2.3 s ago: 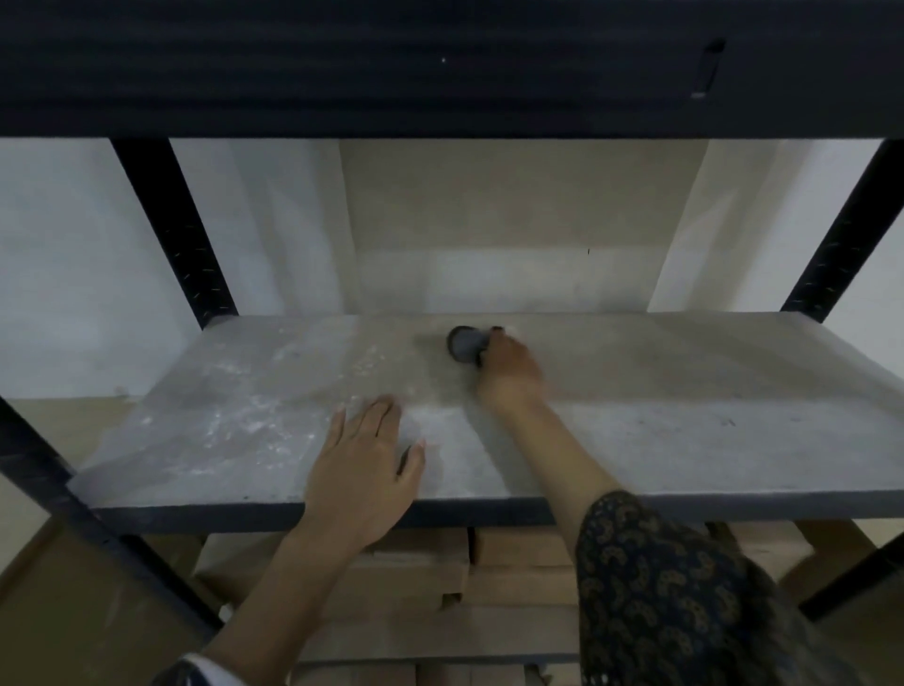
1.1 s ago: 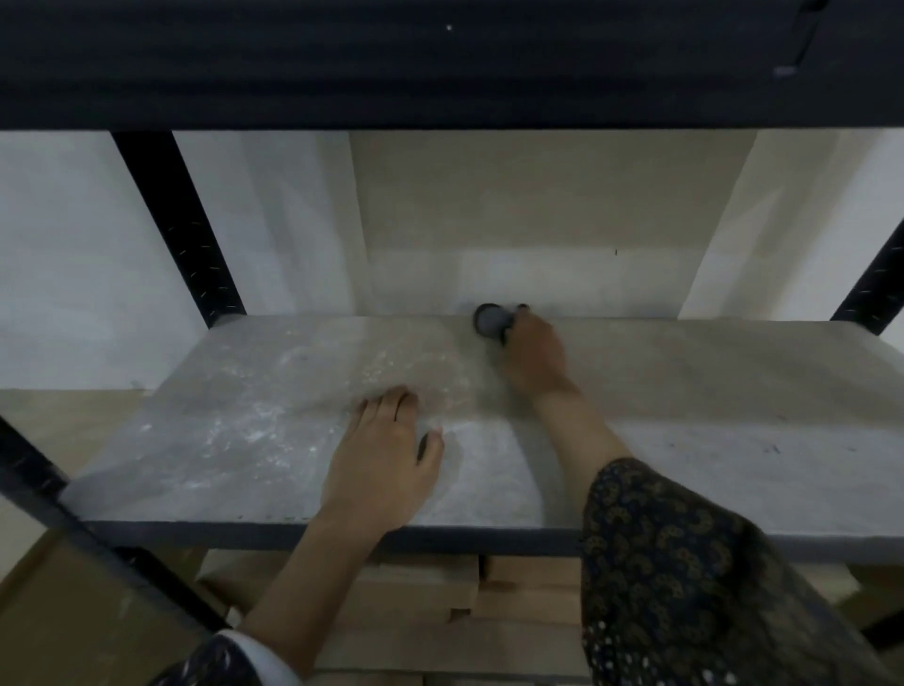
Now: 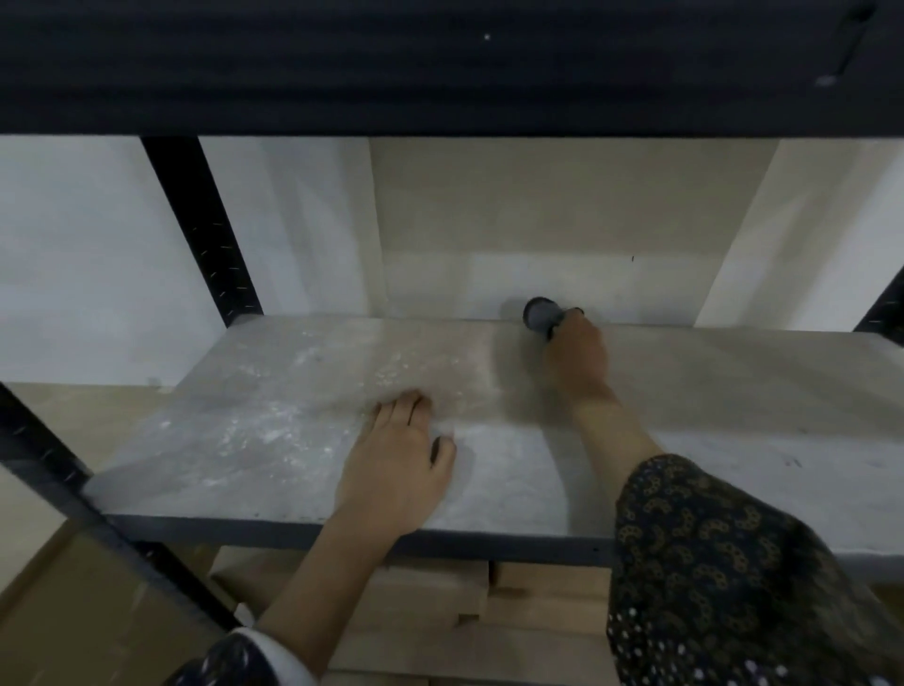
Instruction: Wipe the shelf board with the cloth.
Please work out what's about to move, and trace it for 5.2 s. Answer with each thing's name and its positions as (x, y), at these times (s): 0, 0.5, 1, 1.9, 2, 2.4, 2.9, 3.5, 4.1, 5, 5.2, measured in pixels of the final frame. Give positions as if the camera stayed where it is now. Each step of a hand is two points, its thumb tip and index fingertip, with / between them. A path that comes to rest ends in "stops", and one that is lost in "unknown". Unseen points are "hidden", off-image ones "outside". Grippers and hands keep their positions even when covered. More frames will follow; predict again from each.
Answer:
gray and yellow cloth: (549, 320) (531, 333) (433, 360) (464, 401) (406, 424) (492, 418) (487, 433) (422, 447) (393, 405) (377, 455) (313, 493)
left hand: (449, 430)/(428, 391) (377, 445)/(365, 413) (350, 459)/(347, 440) (346, 457)/(346, 443) (347, 454)/(346, 445) (282, 515)/(269, 464) (281, 522)/(263, 469) (277, 520)/(262, 468) (257, 526)/(238, 466) (223, 518)/(231, 462) (195, 507)/(198, 450)
right hand: (566, 330)/(571, 320) (546, 345)/(551, 336) (447, 357)/(451, 349) (481, 420)/(485, 401) (422, 430)/(429, 406) (510, 429)/(515, 416) (504, 450)/(513, 428) (444, 465)/(456, 425) (407, 414)/(418, 391) (396, 464)/(408, 439) (329, 482)/(333, 471)

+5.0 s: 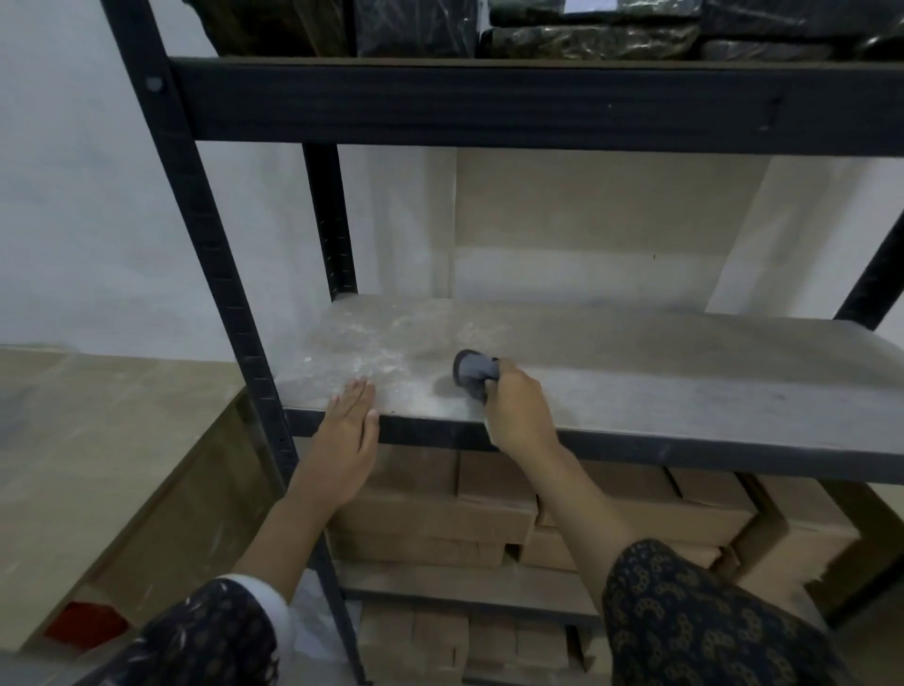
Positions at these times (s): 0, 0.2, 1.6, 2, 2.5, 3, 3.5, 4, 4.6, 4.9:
gray and yellow cloth: (477, 375) (438, 393) (475, 363) (353, 371) (363, 372) (439, 370) (438, 364) (313, 370) (369, 335) (491, 325)
left hand: (375, 409)/(372, 377) (370, 389)/(364, 358) (502, 381)/(505, 365) (362, 396)/(356, 384) (370, 396)/(366, 387) (448, 392)/(449, 372) (435, 382)/(445, 364) (331, 382)/(323, 369) (372, 348)/(376, 335) (484, 336)/(505, 323)
right hand: (494, 378)/(497, 367) (452, 383)/(449, 381) (529, 372)/(531, 359) (533, 366)/(533, 358) (525, 375)/(505, 359) (503, 371)/(506, 362) (506, 371)/(507, 366) (513, 371)/(509, 369) (526, 365)/(524, 354) (548, 366)/(549, 340)

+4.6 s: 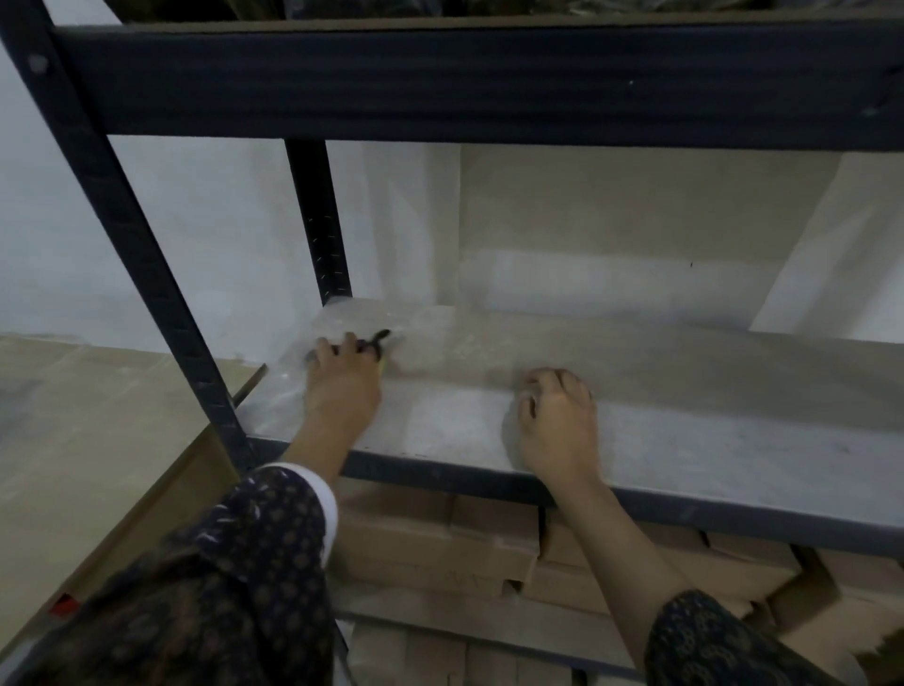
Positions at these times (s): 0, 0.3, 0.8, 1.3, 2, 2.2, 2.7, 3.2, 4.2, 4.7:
gray and yellow cloth: (356, 351) (493, 344) (391, 329) (496, 322) (506, 309) (431, 305) (542, 313) (675, 329) (578, 314) (715, 337)
left hand: (357, 367)/(365, 350) (483, 357)/(510, 342) (401, 330)/(406, 324) (512, 332)/(518, 322) (511, 318)/(523, 311) (435, 312)/(439, 306) (541, 323)/(553, 316) (669, 335)/(688, 329) (594, 326)/(599, 317) (724, 347)/(732, 334)
right hand: (530, 395)/(529, 381) (557, 397)/(560, 365) (565, 395)/(568, 364) (559, 379)/(593, 352) (561, 380)/(592, 354) (561, 379)/(593, 353) (609, 375)/(643, 336) (709, 394)/(767, 368) (721, 397)/(774, 368) (828, 396)/(826, 374)

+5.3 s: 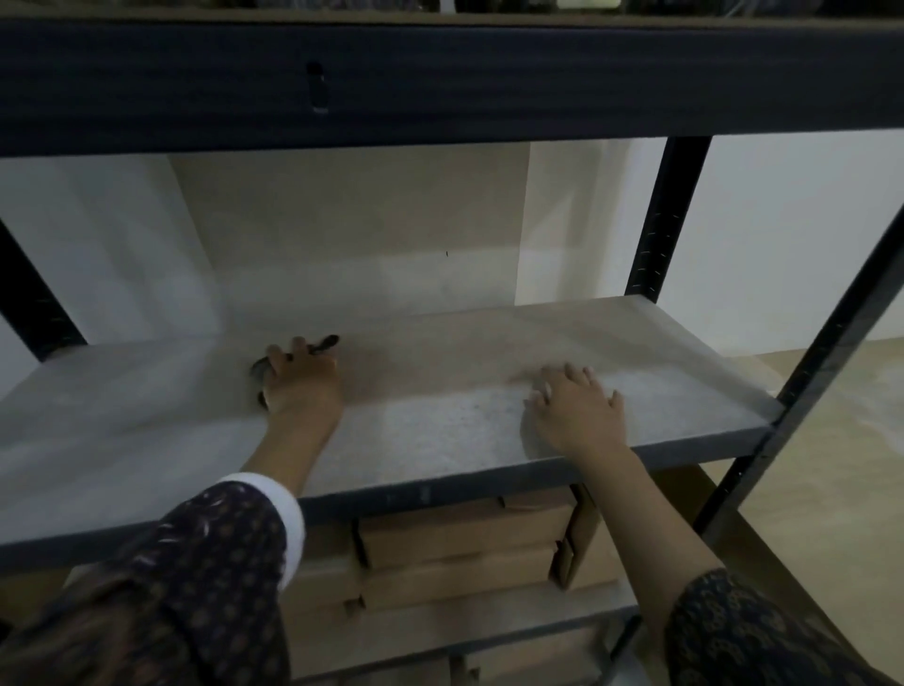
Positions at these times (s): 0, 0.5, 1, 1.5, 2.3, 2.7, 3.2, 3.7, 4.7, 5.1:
gray and yellow cloth: (291, 364) (404, 401) (190, 409) (266, 371) (295, 348) (132, 354) (150, 360) (130, 335) (78, 390) outside
left hand: (316, 372)/(318, 359) (429, 428)/(426, 392) (215, 415)/(206, 410) (287, 385)/(302, 367) (305, 357)/(322, 342) (150, 352)/(154, 344) (168, 381)/(192, 352) (139, 351)/(164, 325) (106, 409)/(141, 362) outside
right hand: (535, 388)/(543, 364) (508, 411)/(513, 382) (405, 409)/(414, 372) (390, 428)/(402, 394) (307, 409)/(324, 380) (312, 409)/(330, 379) (216, 421)/(233, 387) (210, 420)/(227, 387) (211, 419)/(232, 385) (165, 440)/(183, 407)

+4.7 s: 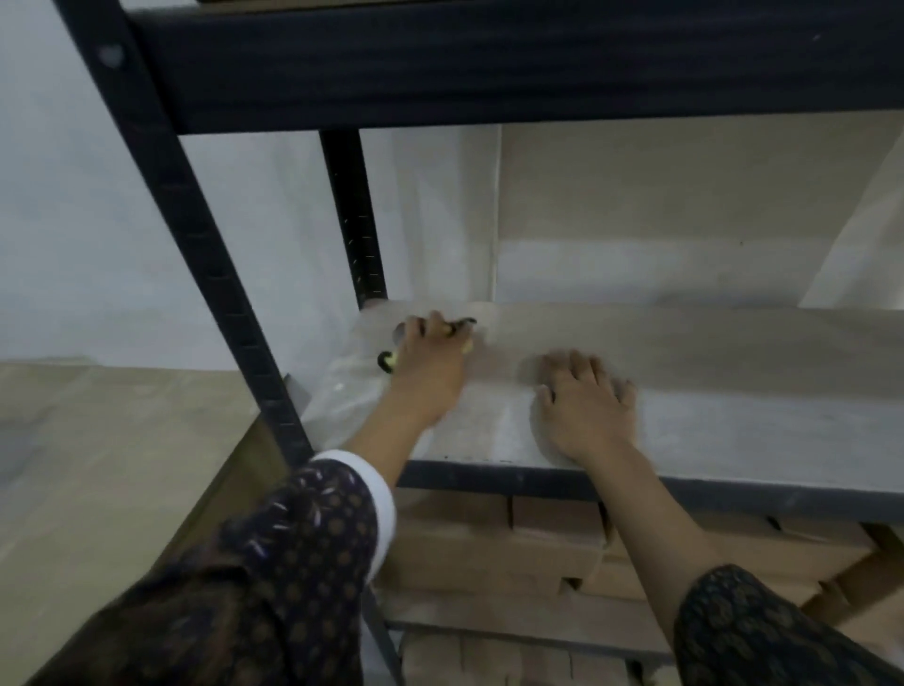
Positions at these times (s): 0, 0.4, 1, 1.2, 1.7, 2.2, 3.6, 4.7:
gray and yellow cloth: (421, 338) (298, 363) (318, 374) (370, 372) (302, 391) (414, 365) (519, 335) (472, 457)
left hand: (444, 358)/(465, 320) (341, 363)/(330, 348) (353, 396)/(350, 365) (397, 393)/(406, 352) (344, 409)/(329, 389) (437, 393)/(452, 356) (373, 413)/(387, 391) (355, 484)/(361, 446)
right hand: (544, 382)/(548, 352) (512, 394)/(509, 366) (514, 395)/(512, 368) (515, 394)/(514, 366) (515, 398)/(512, 368) (516, 395)/(513, 367) (499, 340)/(527, 329) (483, 449)/(462, 439)

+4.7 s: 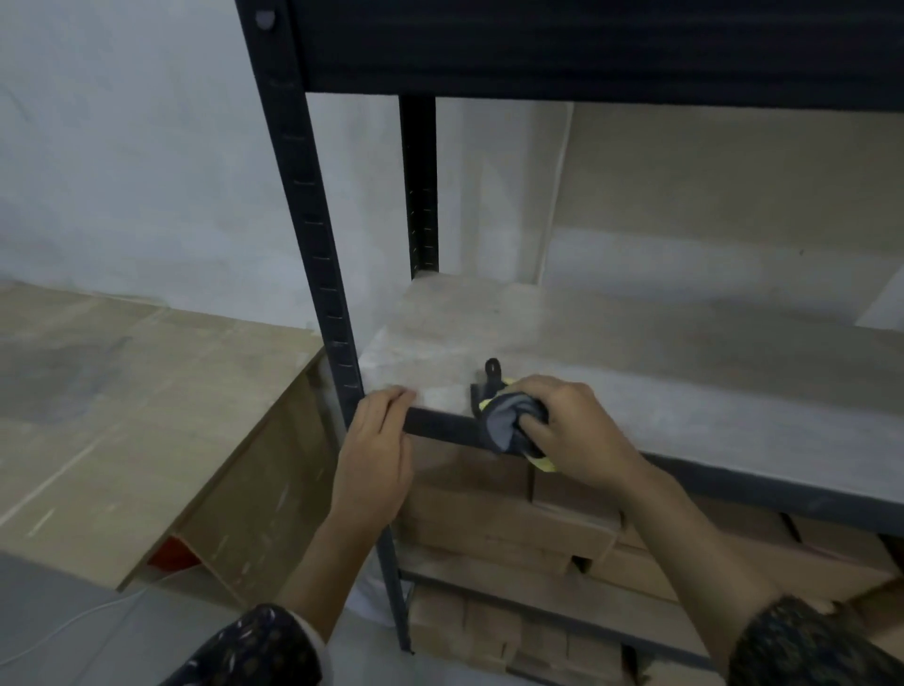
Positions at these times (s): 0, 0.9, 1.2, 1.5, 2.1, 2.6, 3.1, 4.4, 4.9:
gray and yellow cloth: (510, 416) (518, 328) (416, 362) (473, 341) (384, 370) (392, 371) (492, 363) (567, 343) (456, 357)
left hand: (401, 426)/(409, 394) (360, 368)/(346, 347) (359, 369)/(345, 347) (362, 367)/(348, 345) (356, 366)/(346, 346) (354, 366)/(345, 347) (359, 366)/(346, 346) (363, 350)/(341, 331) (363, 349)/(330, 325)
right hand: (521, 409)/(502, 399) (523, 334)/(534, 317) (436, 357)/(411, 349) (491, 336)/(463, 329) (402, 366)/(372, 365) (416, 367)/(392, 360) (518, 362)/(495, 355) (572, 355)/(591, 337) (475, 352)/(449, 347)

